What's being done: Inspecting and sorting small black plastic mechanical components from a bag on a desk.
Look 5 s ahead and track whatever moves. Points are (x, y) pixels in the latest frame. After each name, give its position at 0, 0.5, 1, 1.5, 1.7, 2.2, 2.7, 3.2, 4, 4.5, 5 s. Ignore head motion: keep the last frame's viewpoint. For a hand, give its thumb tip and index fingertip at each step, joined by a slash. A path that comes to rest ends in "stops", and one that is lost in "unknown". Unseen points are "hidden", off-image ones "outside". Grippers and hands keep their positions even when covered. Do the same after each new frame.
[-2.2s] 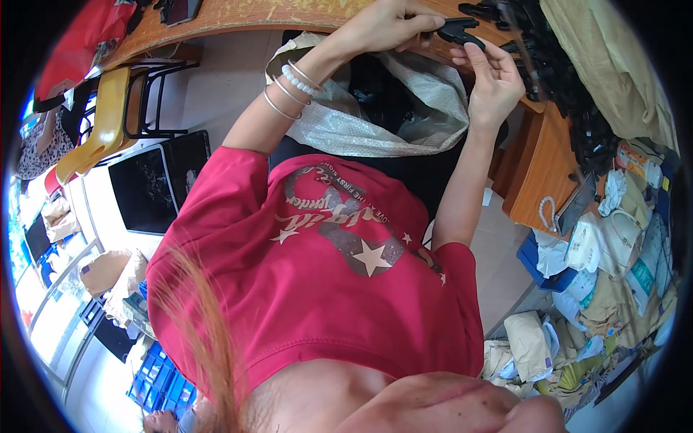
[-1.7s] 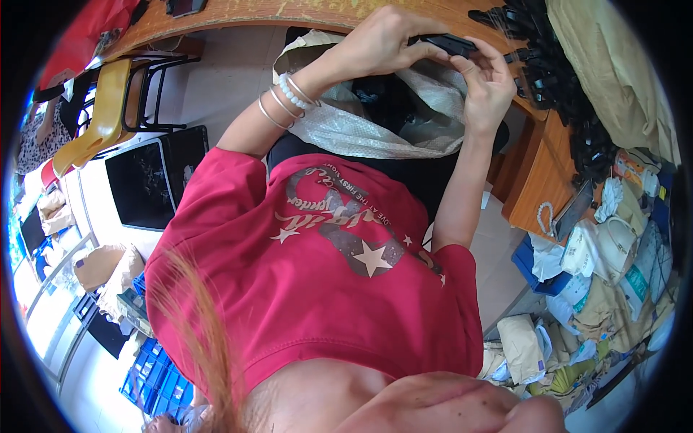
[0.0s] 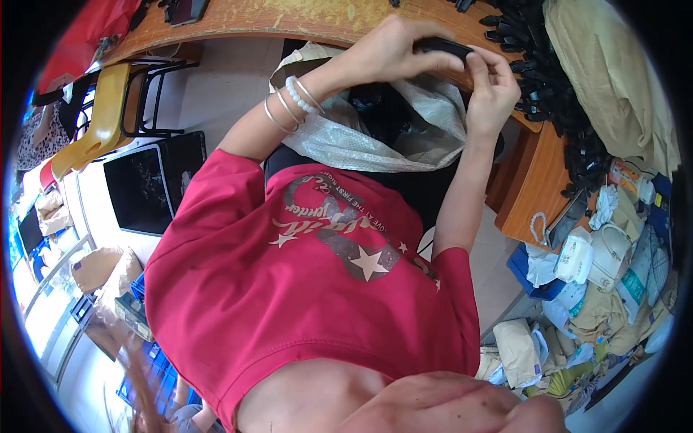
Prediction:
long black plastic part: hidden outside (440, 21) (443, 42) (436, 48) (347, 100) hidden hidden hidden hidden hidden
short black plastic part: hidden (484, 25) (480, 30) (452, 53) (452, 56) hidden hidden hidden hidden hidden hidden
long black plastic part: hidden hidden hidden hidden hidden hidden (439, 24) (437, 48) hidden hidden hidden
short black plastic part: hidden hidden hidden (481, 25) (481, 25) (488, 32) (437, 39) (457, 56) hidden hidden hidden
long black plastic part: hidden hidden hidden hidden hidden hidden hidden hidden (484, 7) (461, 12) (390, 59)
short black plastic part: hidden hidden hidden hidden hidden hidden hidden hidden (481, 22) (456, 52) (443, 44)
left hand: (454, 69)/(455, 39) (461, 6)/outside (439, 11)/(449, 19) (444, 61)/(449, 35) (437, 63)/(446, 40) (428, 26)/(420, 12) (432, 16)/(438, 10) (444, 64)/(450, 44) outside (451, 22)/(452, 8) (431, 25)/(438, 35)
right hand: (467, 52)/(468, 45) (490, 32)/(495, 26) (484, 44)/(490, 30) (459, 54)/(475, 27) (451, 65)/(461, 41) (499, 40)/(498, 33) (445, 46)/(442, 30) (456, 59)/(473, 42) (479, 20)/(486, 11) (461, 58)/(463, 49) (452, 56)/(454, 43)

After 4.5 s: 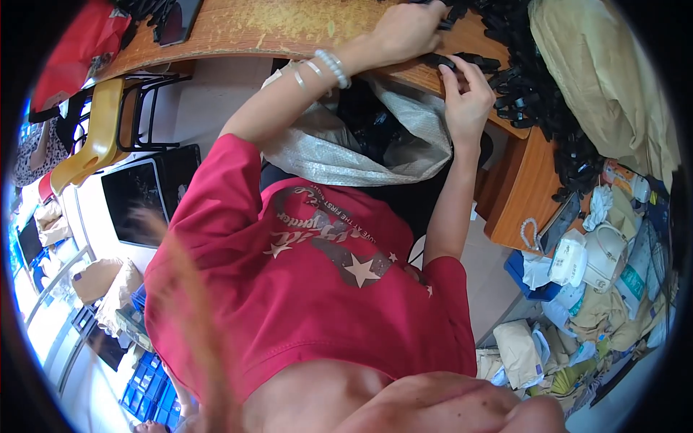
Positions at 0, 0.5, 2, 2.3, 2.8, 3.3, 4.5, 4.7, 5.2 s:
long black plastic part: (444, 19) (373, 72) hidden hidden hidden hidden hidden hidden hidden
short black plastic part: (440, 62) (425, 55) hidden hidden hidden hidden hidden hidden hidden
long black plastic part: hidden hidden (431, 20) (396, 23) (437, 48) (430, 56) hidden hidden hidden
short black plastic part: hidden hidden (477, 54) (495, 50) (445, 60) (448, 66) hidden hidden hidden
long black plastic part: hidden hidden hidden hidden hidden hidden (460, 20) (458, 46) (433, 71)
short black plastic part: hidden hidden hidden hidden hidden hidden (486, 60) (465, 60) (450, 79)
left hand: (434, 30)/(435, 16) (413, 35)/(421, 45) (427, 23)/(426, 9) (404, 24)/(399, 11) (426, 40)/(436, 47) (431, 74)/(441, 45) (452, 19)/(449, 14) (456, 53)/(455, 47) (436, 81)/(449, 59)
right hand: (444, 67)/(447, 58) (435, 66)/(436, 52) (481, 56)/(484, 43) (489, 55)/(496, 49) (446, 71)/(450, 55) (451, 73)/(462, 54) (487, 67)/(489, 50) (464, 70)/(470, 54) (444, 87)/(461, 61)

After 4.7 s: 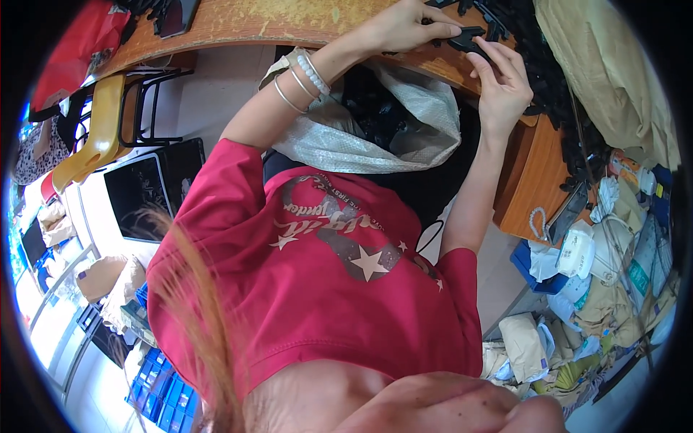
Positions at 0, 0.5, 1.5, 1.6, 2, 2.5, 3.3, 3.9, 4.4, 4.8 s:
long black plastic part: (463, 31) (439, 56) hidden hidden hidden hidden hidden hidden hidden hidden
short black plastic part: (471, 45) (457, 64) hidden hidden hidden hidden hidden hidden hidden hidden
long black plastic part: hidden hidden (447, 5) (438, 7) (444, 42) (432, 48) hidden hidden hidden hidden
short black plastic part: hidden hidden (499, 42) (483, 47) (453, 53) (446, 59) hidden hidden hidden hidden
long black plastic part: hidden hidden hidden hidden hidden hidden hidden (433, 23) (452, 57) (438, 67)
short black plastic part: hidden hidden hidden hidden (493, 67) (493, 67) (487, 65) (478, 56) (456, 69) (448, 77)
left hand: (461, 38)/(460, 33) (443, 66)/(454, 44) (435, 9)/(420, 1) (428, 14)/(416, 8) (441, 30)/(437, 39) (434, 70)/(438, 43) (476, 5)/(458, 7) (456, 30)/(452, 6) (445, 77)/(443, 49) (435, 88)/(427, 65)
right hand: (470, 55)/(475, 39) (450, 72)/(467, 46) (489, 40)/(499, 35) (477, 47)/(482, 38) (456, 59)/(463, 45) (445, 68)/(457, 56) (487, 69)/(496, 67) (480, 68)/(485, 53) (458, 80)/(468, 62) (449, 82)/(461, 58)

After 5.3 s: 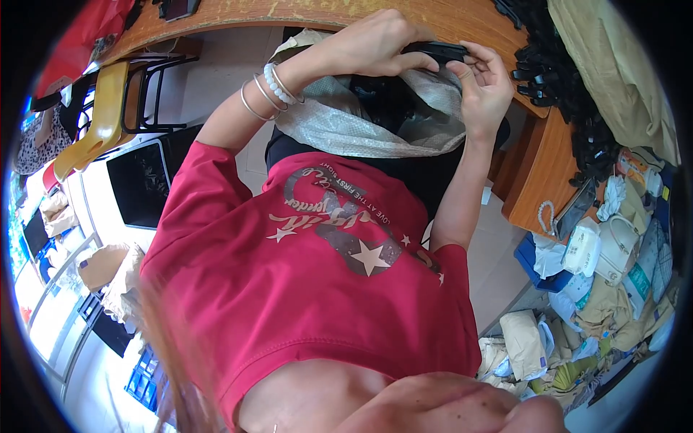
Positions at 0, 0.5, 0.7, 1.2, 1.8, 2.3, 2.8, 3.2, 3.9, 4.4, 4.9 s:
long black plastic part: hidden hidden hidden (469, 9) outside (454, 29) (442, 40) (431, 42) hidden hidden hidden
short black plastic part: hidden hidden (530, 94) (517, 72) (521, 75) (450, 45) (458, 50) (453, 52) hidden hidden hidden
long black plastic part: hidden hidden hidden hidden hidden hidden hidden hidden outside (444, 29) (434, 42)
short black plastic part: hidden hidden hidden (482, 33) (482, 33) (482, 33) (482, 33) (482, 33) (473, 29) (456, 39) (452, 50)
left hand: (433, 67)/(423, 45) (411, 75)/(412, 51) (458, 50)/(461, 35) (476, 27)/outside outside (438, 31)/(451, 26) (444, 59)/(450, 34) (455, 64)/(452, 51) (445, 1)/outside (447, 42)/(451, 25) (444, 71)/(446, 41)
right hand: (447, 60)/(461, 42) (465, 68)/(470, 51) (536, 103)/(540, 94) (514, 72)/(522, 64) (524, 73)/(540, 58) (455, 50)/(454, 38) (458, 51)/(474, 43) (457, 55)/(463, 50) (469, 39)/(474, 27) (453, 46)/(462, 35) (456, 53)/(469, 40)

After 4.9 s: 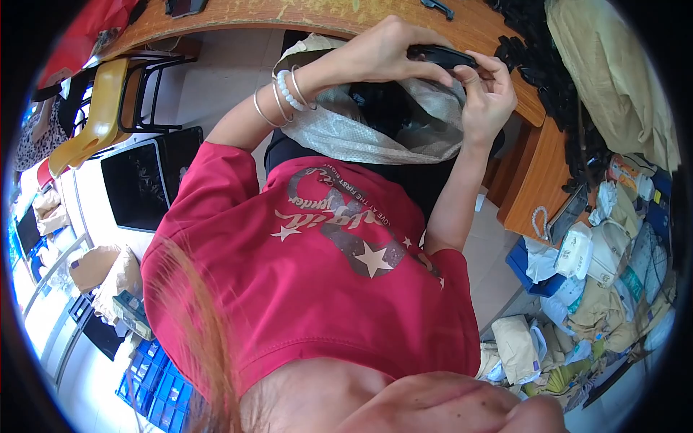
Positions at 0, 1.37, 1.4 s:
long black plastic part: (437, 8) (452, 58) (448, 61)
right hand: (456, 64)/(468, 52) (466, 70)/(487, 53) (463, 71)/(484, 53)

